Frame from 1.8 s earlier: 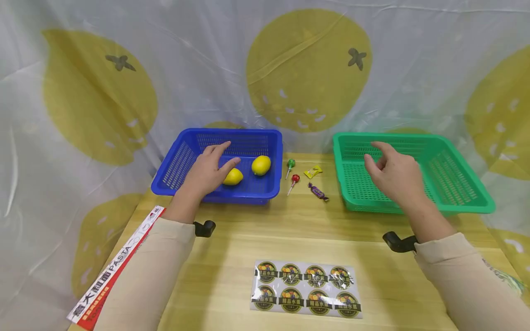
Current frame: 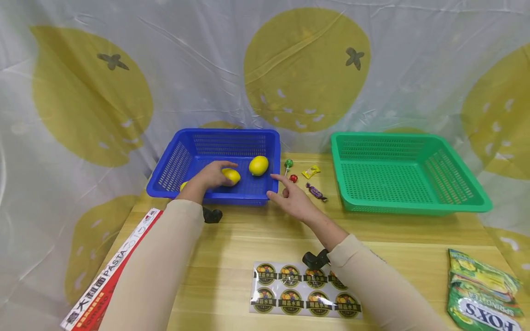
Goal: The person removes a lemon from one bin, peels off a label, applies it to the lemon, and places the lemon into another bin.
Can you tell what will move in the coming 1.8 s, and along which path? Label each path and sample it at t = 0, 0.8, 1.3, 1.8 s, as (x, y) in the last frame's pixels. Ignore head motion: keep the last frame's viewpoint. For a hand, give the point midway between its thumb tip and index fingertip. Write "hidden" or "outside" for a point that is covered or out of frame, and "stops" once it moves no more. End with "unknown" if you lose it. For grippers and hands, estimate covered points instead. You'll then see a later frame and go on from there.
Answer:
yellow lemon: (230, 177) (231, 173) (228, 166) (229, 169)

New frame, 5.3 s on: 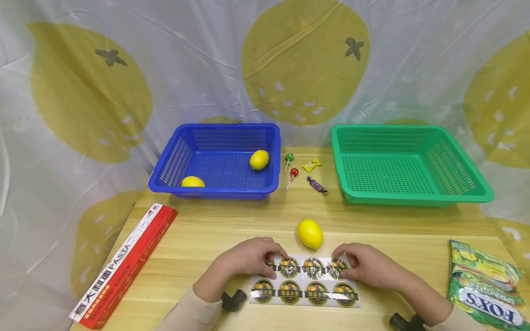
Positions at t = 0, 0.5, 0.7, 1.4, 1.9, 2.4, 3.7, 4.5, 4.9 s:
yellow lemon: (311, 234) (311, 234) (311, 234) (311, 234) (311, 234) (311, 234) (318, 229) (308, 206) (306, 206)
round black and gold fruit sticker: (337, 268) (338, 272) (341, 272) (337, 261) (321, 257) (320, 236) (317, 225) (309, 211) (307, 213)
left hand: (276, 270) (276, 271) (276, 271) (284, 265) (306, 255) (305, 238) (304, 230) (300, 204) (299, 205)
right hand: (331, 269) (335, 267) (339, 267) (335, 257) (318, 250) (323, 235) (319, 223) (309, 201) (301, 198)

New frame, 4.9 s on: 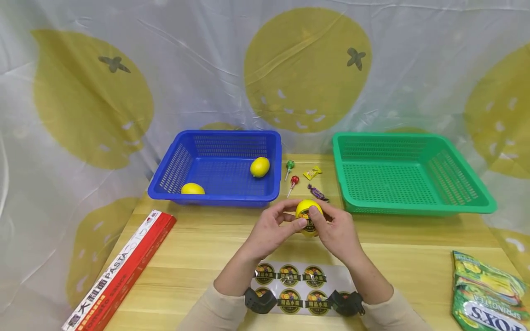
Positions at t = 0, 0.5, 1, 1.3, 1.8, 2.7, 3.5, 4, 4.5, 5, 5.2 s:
yellow lemon: (309, 216) (298, 215) (291, 224) (304, 222) (308, 216) (305, 220) (352, 182) (364, 183) (366, 188) (362, 195) (362, 195)
round black and gold fruit sticker: (309, 222) (301, 222) (291, 229) (307, 222) (307, 216) (306, 219) (357, 182) (368, 183) (371, 188) (362, 193) (362, 193)
left hand: (300, 213) (293, 207) (281, 206) (295, 210) (300, 219) (301, 220) (346, 185) (359, 185) (361, 189) (326, 181) (293, 169)
right hand: (303, 206) (299, 208) (294, 218) (302, 209) (301, 208) (389, 202) (411, 199) (410, 198) (410, 199) (403, 199) (365, 200)

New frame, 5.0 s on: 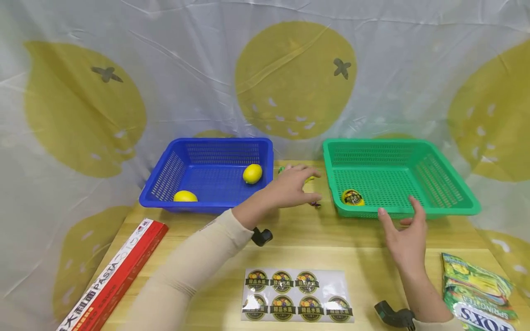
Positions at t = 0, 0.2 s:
left hand: (317, 186) (285, 174)
right hand: (392, 202) (355, 205)

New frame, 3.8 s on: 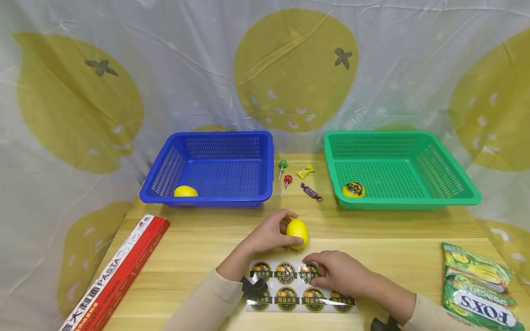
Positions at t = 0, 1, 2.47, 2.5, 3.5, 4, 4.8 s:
yellow lemon: (297, 234) (307, 233) (307, 233) (307, 233) (308, 235) (305, 212) (298, 207)
round black and gold fruit sticker: (309, 273) (309, 274) (308, 238) (308, 236) (308, 228) (305, 214) (299, 210)
left hand: (295, 230) (276, 276) (293, 244) (294, 241) (296, 230) (291, 217) (286, 208)
right hand: (301, 275) (302, 277) (312, 238) (312, 236) (311, 232) (309, 216) (298, 197)

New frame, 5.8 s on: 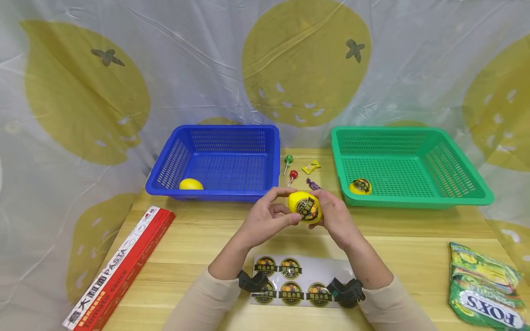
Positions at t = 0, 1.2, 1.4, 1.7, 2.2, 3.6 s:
yellow lemon: (305, 207) (299, 211) (299, 211) (299, 209) (342, 174) (355, 170)
round black and gold fruit sticker: (306, 209) (300, 209) (299, 210) (299, 208) (345, 173) (356, 164)
left hand: (294, 205) (295, 214) (295, 215) (295, 214) (337, 176) (297, 182)
right hand: (305, 196) (334, 197) (388, 192) (406, 193) (405, 194) (384, 195)

